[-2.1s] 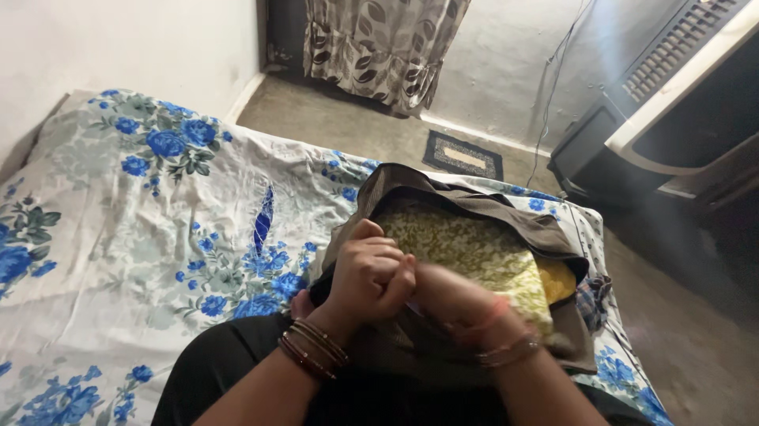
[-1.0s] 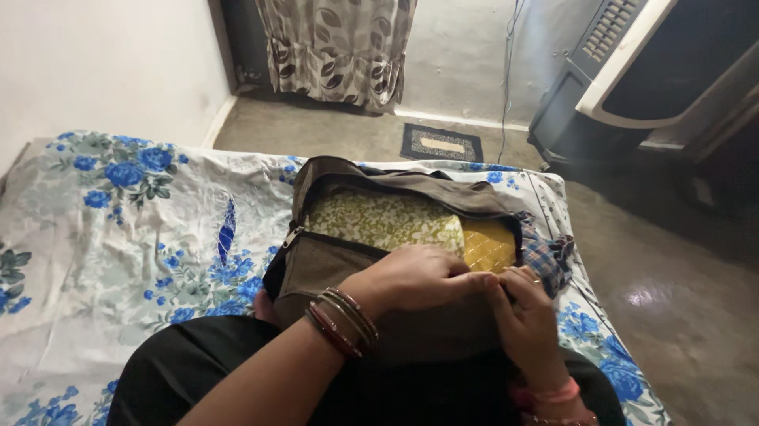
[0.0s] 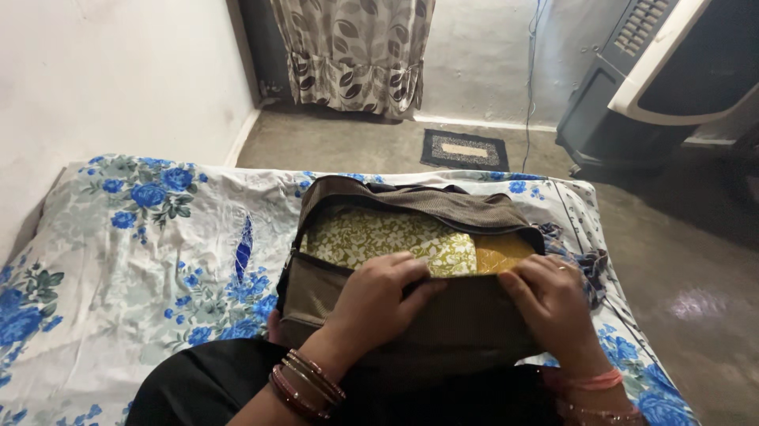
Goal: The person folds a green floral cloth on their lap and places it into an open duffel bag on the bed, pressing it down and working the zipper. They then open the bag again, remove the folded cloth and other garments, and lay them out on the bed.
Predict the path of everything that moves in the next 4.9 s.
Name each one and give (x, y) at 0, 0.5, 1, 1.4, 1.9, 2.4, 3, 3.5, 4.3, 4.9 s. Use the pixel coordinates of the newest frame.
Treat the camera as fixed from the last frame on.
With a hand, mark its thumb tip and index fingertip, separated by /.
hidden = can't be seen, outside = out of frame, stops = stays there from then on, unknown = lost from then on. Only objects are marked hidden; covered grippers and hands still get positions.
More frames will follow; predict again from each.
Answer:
brown duffel bag: (415, 284) (411, 273) (411, 274) (414, 271) (418, 265) (413, 276) (412, 276) (389, 268) (382, 263) (401, 272)
green floral cloth: (389, 240) (389, 240) (389, 229) (351, 238) (357, 237) (350, 236) (400, 246) (400, 246) (419, 245) (441, 257)
left hand: (440, 288)/(425, 279) (425, 234)/(410, 242) (462, 254)/(456, 225) (460, 263)/(456, 258) (433, 229)/(432, 219) (425, 247)/(416, 237) (364, 228)/(362, 219) (316, 215)/(316, 208) (308, 199)/(307, 193) (307, 200)/(307, 194)
right hand: (504, 269)/(512, 277) (533, 220)/(529, 253) (497, 236)/(500, 216) (469, 229)/(472, 229) (471, 227)/(477, 205) (432, 233)/(444, 233) (443, 221)/(447, 213) (406, 230)/(408, 223) (347, 198)/(338, 192) (373, 299)/(379, 298)

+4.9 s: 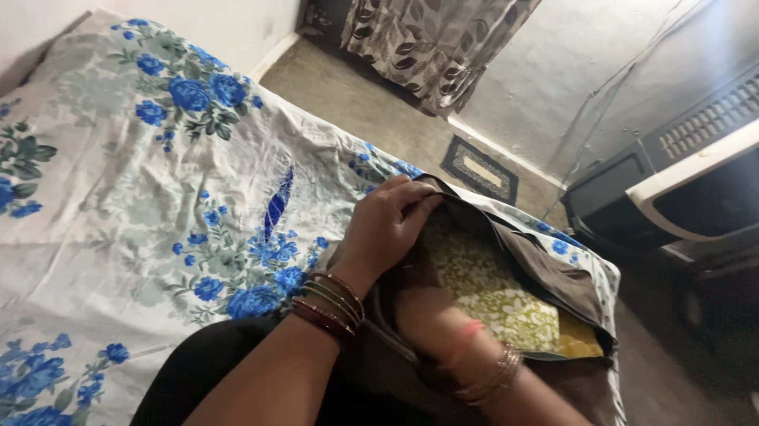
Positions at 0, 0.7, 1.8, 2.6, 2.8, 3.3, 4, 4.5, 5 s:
brown duffel bag: (474, 308) (470, 300) (479, 299) (498, 310) (495, 304) (482, 308) (475, 310) (460, 300) (462, 304)
green floral cloth: (492, 296) (491, 270) stops
left hand: (435, 200)/(432, 191) (470, 351)/(455, 321) (504, 343)/(465, 320) (587, 381)/(571, 321) (579, 384)/(534, 338) (545, 322)/(542, 308) (523, 308)/(519, 285) (538, 306)/(514, 297) (543, 303)/(538, 295)
right hand: (406, 310)/(408, 310) (462, 366)/(460, 332) (482, 342)/(465, 332) (603, 340)/(603, 346) (612, 338)/(605, 355) (566, 306)/(578, 273) (553, 289)/(553, 283) (595, 288)/(595, 281) (585, 311)/(583, 300)

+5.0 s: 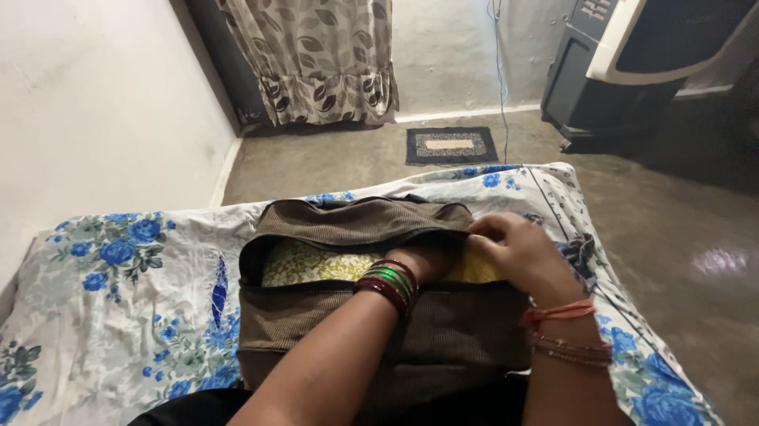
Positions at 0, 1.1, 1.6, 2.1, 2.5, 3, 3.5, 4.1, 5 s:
brown duffel bag: (379, 296) (384, 289) (387, 296) (377, 291) (387, 304) (373, 308) (361, 301) (353, 309) (390, 291)
left hand: (462, 251)/(463, 244) (505, 280)/(495, 259) (504, 326)/(502, 306) (504, 294)/(499, 296) (442, 316)/(433, 303) (389, 295)/(370, 287) (279, 278)/(272, 281) (284, 271)/(260, 244) (431, 269)/(422, 241)
right hand: (476, 243)/(478, 233) (503, 256)/(525, 249) (510, 275)/(519, 296) (522, 248)/(526, 270) (510, 246)/(518, 244) (465, 253)/(484, 264) (371, 297)/(375, 281) (315, 325)/(319, 284) (444, 264)/(449, 246)

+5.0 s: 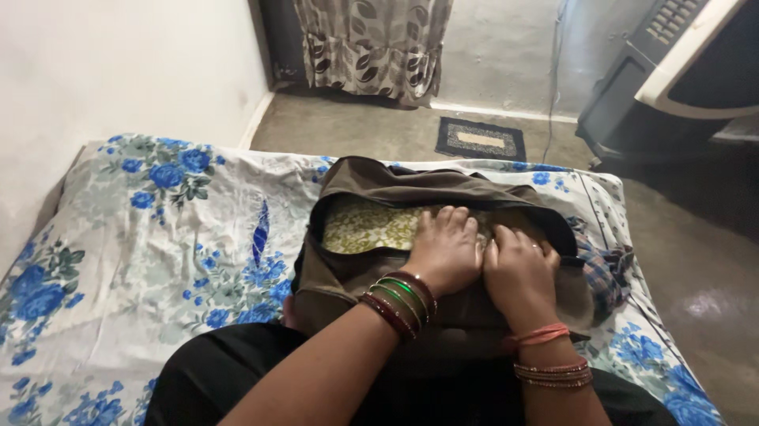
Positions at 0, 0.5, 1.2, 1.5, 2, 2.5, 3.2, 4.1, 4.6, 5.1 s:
brown duffel bag: (433, 260) (431, 259) (418, 264) (422, 263) (423, 274) (423, 267) (434, 260) (423, 247) (437, 257) (424, 254)
left hand: (479, 246)/(470, 220) (503, 217)/(493, 209) (520, 224)/(505, 221) (519, 216)/(511, 206) (528, 242)/(524, 230) (522, 235)/(510, 232) (492, 257)/(477, 248) (351, 239)/(343, 227) (362, 213)/(355, 204) (366, 190)/(364, 186)
right hand: (492, 244)/(496, 230) (503, 249)/(514, 226) (526, 239)/(529, 234) (564, 236)/(566, 228) (559, 230)/(557, 222) (553, 226)/(551, 219) (545, 217)/(546, 251) (490, 229)/(497, 228) (504, 219)/(539, 214) (531, 187)/(521, 193)

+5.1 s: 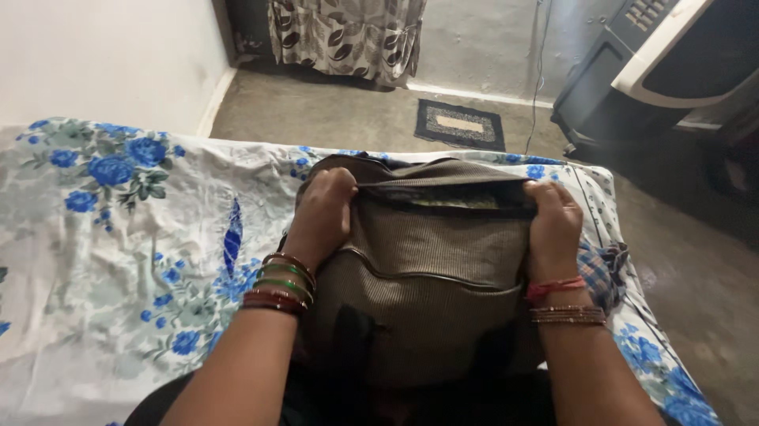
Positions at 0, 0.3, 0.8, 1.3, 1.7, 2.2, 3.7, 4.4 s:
brown duffel bag: (421, 260) (443, 252) (442, 240) (435, 242) (433, 252) (442, 247) (442, 257) (444, 253)
green floral cloth: (451, 201) (451, 201) (451, 201) (451, 201) (451, 201) (451, 201) (462, 221) (424, 217)
left hand: (352, 188)/(350, 184) (346, 171)/(341, 174) (370, 200)/(378, 174) (425, 252)/(425, 203) (424, 261)/(419, 210) (370, 218)/(359, 200) (359, 207)/(357, 178) (420, 245)/(404, 221)
right hand: (538, 182)/(526, 188) (567, 190)/(559, 196) (554, 183)/(574, 175) (429, 239)/(435, 199) (430, 247)/(435, 210) (453, 254)/(452, 230) (373, 232)/(371, 224) (461, 250)/(471, 215)

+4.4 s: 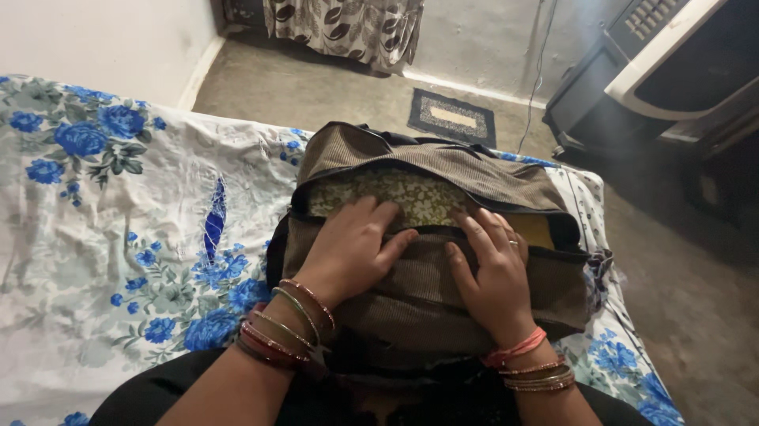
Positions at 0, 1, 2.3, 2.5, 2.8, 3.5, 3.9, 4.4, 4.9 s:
brown duffel bag: (433, 248) (436, 245) (456, 254) (453, 256) (454, 249) (448, 246) (437, 249) (433, 244) (433, 244)
green floral cloth: (397, 199) (397, 199) (397, 199) (397, 199) (397, 199) (397, 199) (397, 199) (418, 235) (416, 216)
left hand: (410, 239)/(394, 215) (510, 273)/(505, 233) (496, 272)/(497, 231) (465, 273)/(454, 215) (448, 275)/(436, 220) (412, 240)/(389, 232) (429, 309)/(409, 302) (464, 323)/(460, 255) (453, 280)/(435, 205)
right hand: (450, 246)/(461, 212) (525, 236)/(538, 230) (523, 223)/(523, 217) (489, 231)/(490, 224) (482, 247)/(492, 225) (481, 247)/(488, 249) (458, 299)/(468, 297) (478, 251)/(501, 237) (502, 233)/(462, 221)

